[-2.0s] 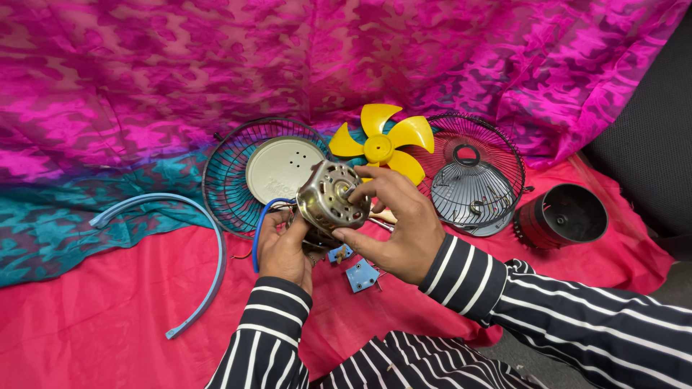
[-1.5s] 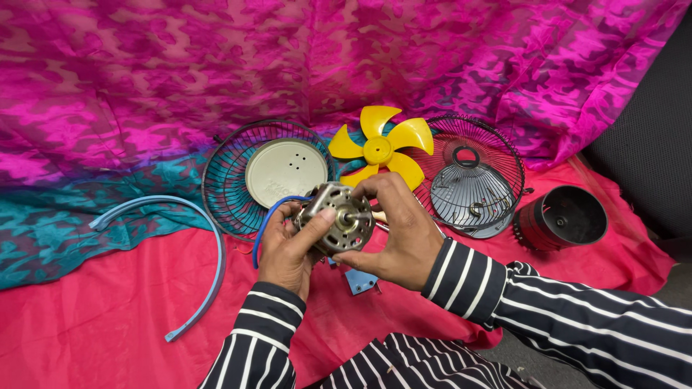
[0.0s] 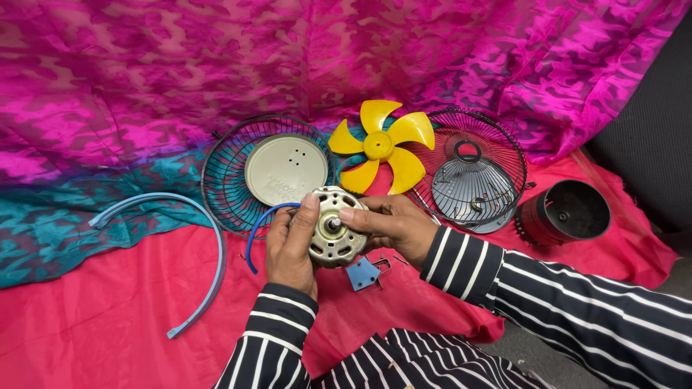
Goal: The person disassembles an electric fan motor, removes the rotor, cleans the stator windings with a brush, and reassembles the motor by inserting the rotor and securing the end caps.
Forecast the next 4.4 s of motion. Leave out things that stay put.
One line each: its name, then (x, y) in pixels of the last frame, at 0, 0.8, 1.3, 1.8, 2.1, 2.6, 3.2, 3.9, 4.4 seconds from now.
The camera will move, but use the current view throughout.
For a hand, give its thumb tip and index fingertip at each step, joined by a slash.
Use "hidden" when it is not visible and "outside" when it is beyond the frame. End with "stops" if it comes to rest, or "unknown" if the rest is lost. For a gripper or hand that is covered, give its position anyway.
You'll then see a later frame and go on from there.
metal fan motor with blue wire: (334, 227) (325, 230) (259, 271) (248, 277) (243, 274) (246, 263) (275, 276) (260, 271) (277, 267)
long silver screw: hidden hidden hidden hidden hidden (303, 247) (325, 240) (301, 226) (320, 222)
left hand: (305, 198)/(319, 198) (307, 212)/(329, 222) (243, 261)/(257, 257) (237, 265)/(249, 264) (227, 262)/(248, 261) (242, 256)/(250, 255) (276, 268)/(281, 267) (270, 288)/(251, 252) (284, 289)/(276, 246)
right hand: (348, 210)/(334, 221) (346, 207)/(337, 223) (384, 229)/(383, 230) (331, 266)/(322, 253) (315, 274)/(308, 264) (306, 251)/(309, 247) (335, 241)/(334, 238) (308, 232)/(309, 227) (321, 224)/(321, 215)

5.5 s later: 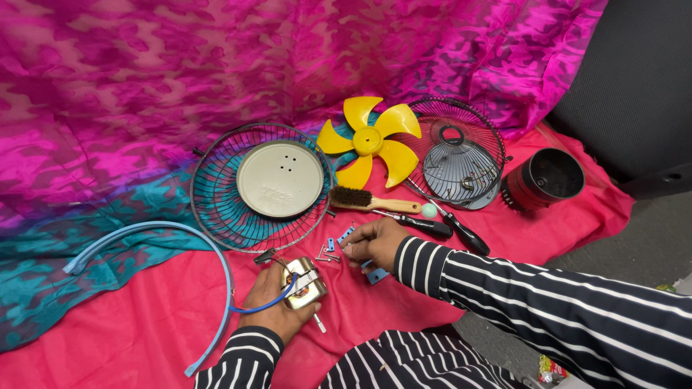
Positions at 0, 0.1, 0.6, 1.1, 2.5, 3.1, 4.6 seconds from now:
metal fan motor with blue wire: (302, 283) (300, 285) (301, 282) (293, 293) (306, 271) (324, 274) (323, 256)
long silver screw: (345, 245) (344, 248) (366, 237) (347, 257) (315, 251) hidden hidden
left hand: (315, 309)/(287, 268) (313, 307)/(288, 270) (314, 303)/(288, 269) (308, 317)/(274, 280) (323, 282)/(292, 253) (337, 288)/(307, 247) (340, 250)/(296, 241)
right hand: (349, 248)/(344, 246) (346, 249)/(344, 247) (366, 237)/(372, 237) (347, 262)/(346, 257) (322, 256)/(322, 249) (329, 250)/(318, 236) (331, 280)/(329, 234)

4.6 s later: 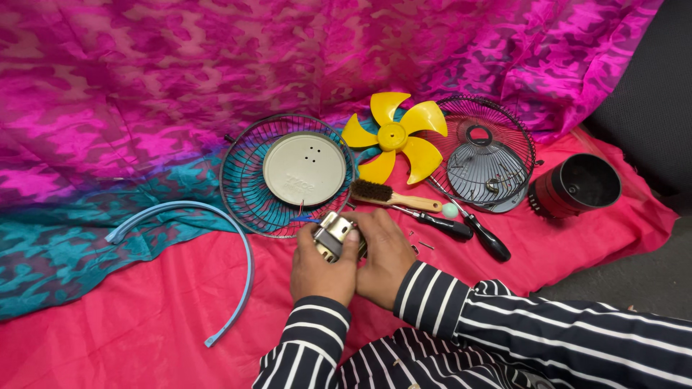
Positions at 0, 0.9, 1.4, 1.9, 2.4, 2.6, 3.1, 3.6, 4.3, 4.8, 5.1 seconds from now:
metal fan motor with blue wire: (337, 238) (312, 279) (323, 267) (313, 288) (317, 282) (316, 280) (317, 247) (326, 251) (368, 238) (394, 237) (396, 237)
long silver screw: hidden (337, 243) (337, 243) (337, 243) (337, 243) (341, 244) (345, 230) (350, 212) (392, 224) (411, 227) (413, 231)
left hand: (354, 233)/(313, 222) (321, 291)/(285, 257) (310, 291)/(278, 250) (313, 290)/(305, 256) (328, 291)/(307, 259) (326, 288)/(305, 258) (330, 257)/(307, 224) (340, 262)/(315, 224) (391, 257)/(358, 211) (419, 254)/(384, 210) (422, 254)/(385, 209)
right hand: (343, 261)/(345, 217) (333, 282)/(320, 262) (338, 296)/(321, 242) (348, 272)/(324, 241) (347, 246)/(346, 240) (348, 244)/(349, 239) (356, 245)/(351, 237) (358, 215)/(356, 212) (392, 221)/(386, 216) (407, 223)/(402, 223) (408, 224)/(405, 224)

